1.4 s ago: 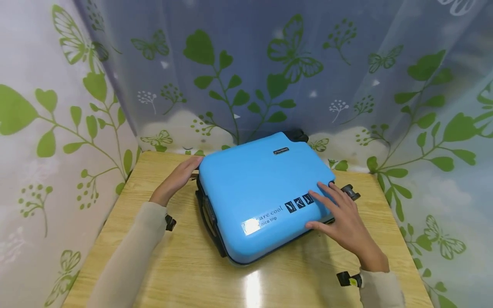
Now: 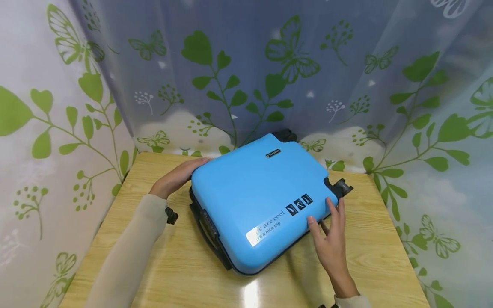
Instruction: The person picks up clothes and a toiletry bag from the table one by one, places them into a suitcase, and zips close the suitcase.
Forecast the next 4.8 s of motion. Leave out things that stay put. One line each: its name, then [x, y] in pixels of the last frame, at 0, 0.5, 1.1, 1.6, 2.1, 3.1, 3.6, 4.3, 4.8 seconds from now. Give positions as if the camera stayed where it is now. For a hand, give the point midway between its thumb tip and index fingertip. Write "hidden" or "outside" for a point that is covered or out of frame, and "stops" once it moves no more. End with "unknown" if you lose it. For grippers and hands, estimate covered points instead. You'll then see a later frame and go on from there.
blue hard-shell suitcase: [259, 198] [255, 203] [254, 203] [251, 198] [250, 194] stops
left hand: [214, 159] [205, 173] [202, 183] [200, 185] [199, 187] [190, 209] [189, 239] [191, 247] [188, 242]
right hand: [315, 204] [313, 195] [310, 184] [302, 169] [295, 160] [292, 191] [282, 205] [274, 214] [273, 218]

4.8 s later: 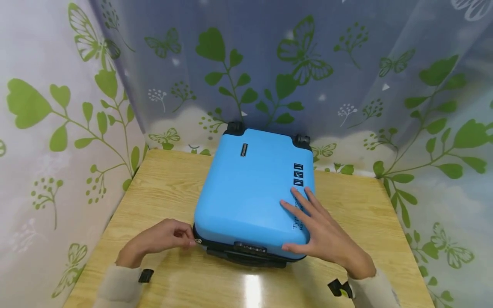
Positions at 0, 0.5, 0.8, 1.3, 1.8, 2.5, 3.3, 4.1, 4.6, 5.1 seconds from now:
left hand: [195, 239] [188, 224] [190, 209] [202, 184] [205, 178] [212, 161] [210, 170] [207, 161] [214, 143] [214, 144]
right hand: [280, 220] [281, 220] [281, 222] [281, 222] [281, 221] [294, 198] [297, 198] [302, 200] [305, 221] [306, 225]

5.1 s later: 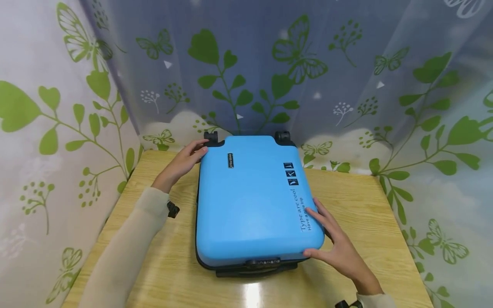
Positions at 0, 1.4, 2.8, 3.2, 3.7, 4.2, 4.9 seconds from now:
blue hard-shell suitcase: [257, 201] [265, 210] [259, 196] [260, 196] [259, 196] [258, 189] [261, 181]
left hand: [210, 144] [198, 173] [183, 174] [195, 165] [201, 168] [200, 172] [201, 176]
right hand: [303, 225] [332, 209] [327, 178] [319, 199] [318, 203] [318, 188] [317, 171]

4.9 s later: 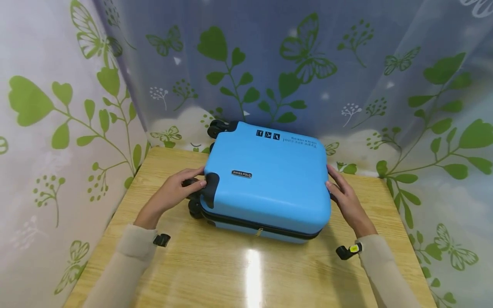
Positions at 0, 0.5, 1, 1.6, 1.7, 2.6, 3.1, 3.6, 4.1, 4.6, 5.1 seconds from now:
left hand: [207, 174] [208, 172] [208, 170] [217, 177] [223, 180] [260, 224] [266, 227] [261, 233] [257, 230] [234, 224] [216, 221]
right hand: [323, 172] [321, 167] [322, 170] [312, 192] [311, 195] [304, 204] stops

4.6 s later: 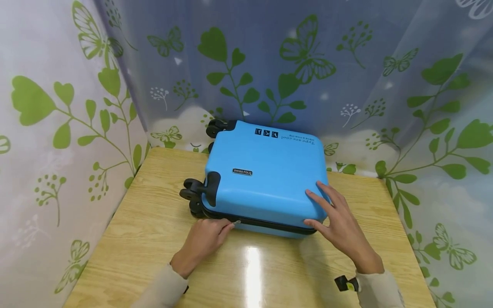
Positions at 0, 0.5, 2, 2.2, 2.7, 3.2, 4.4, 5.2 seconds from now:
left hand: [234, 224] [216, 220] [194, 203] [194, 202] [194, 200] [194, 196] [197, 201] [201, 207]
right hand: [304, 205] [305, 205] [304, 206] [304, 206] [303, 206] [305, 206] [287, 201] [256, 199]

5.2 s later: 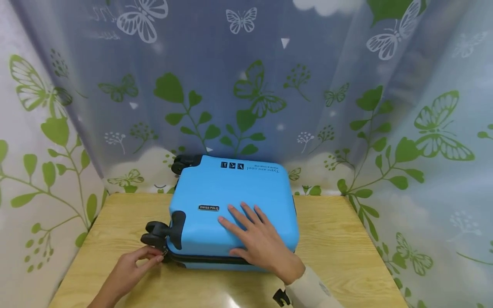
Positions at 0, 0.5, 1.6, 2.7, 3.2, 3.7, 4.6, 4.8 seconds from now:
blue hard-shell suitcase: [233, 211] [233, 211] [233, 211] [238, 209] [242, 211] stops
left hand: [168, 251] [168, 248] [170, 248] [165, 246] [174, 230] [177, 228] [176, 189] [178, 185]
right hand: [226, 232] [233, 234] [211, 230] [186, 235] [191, 242] [199, 242] [279, 216] [287, 216]

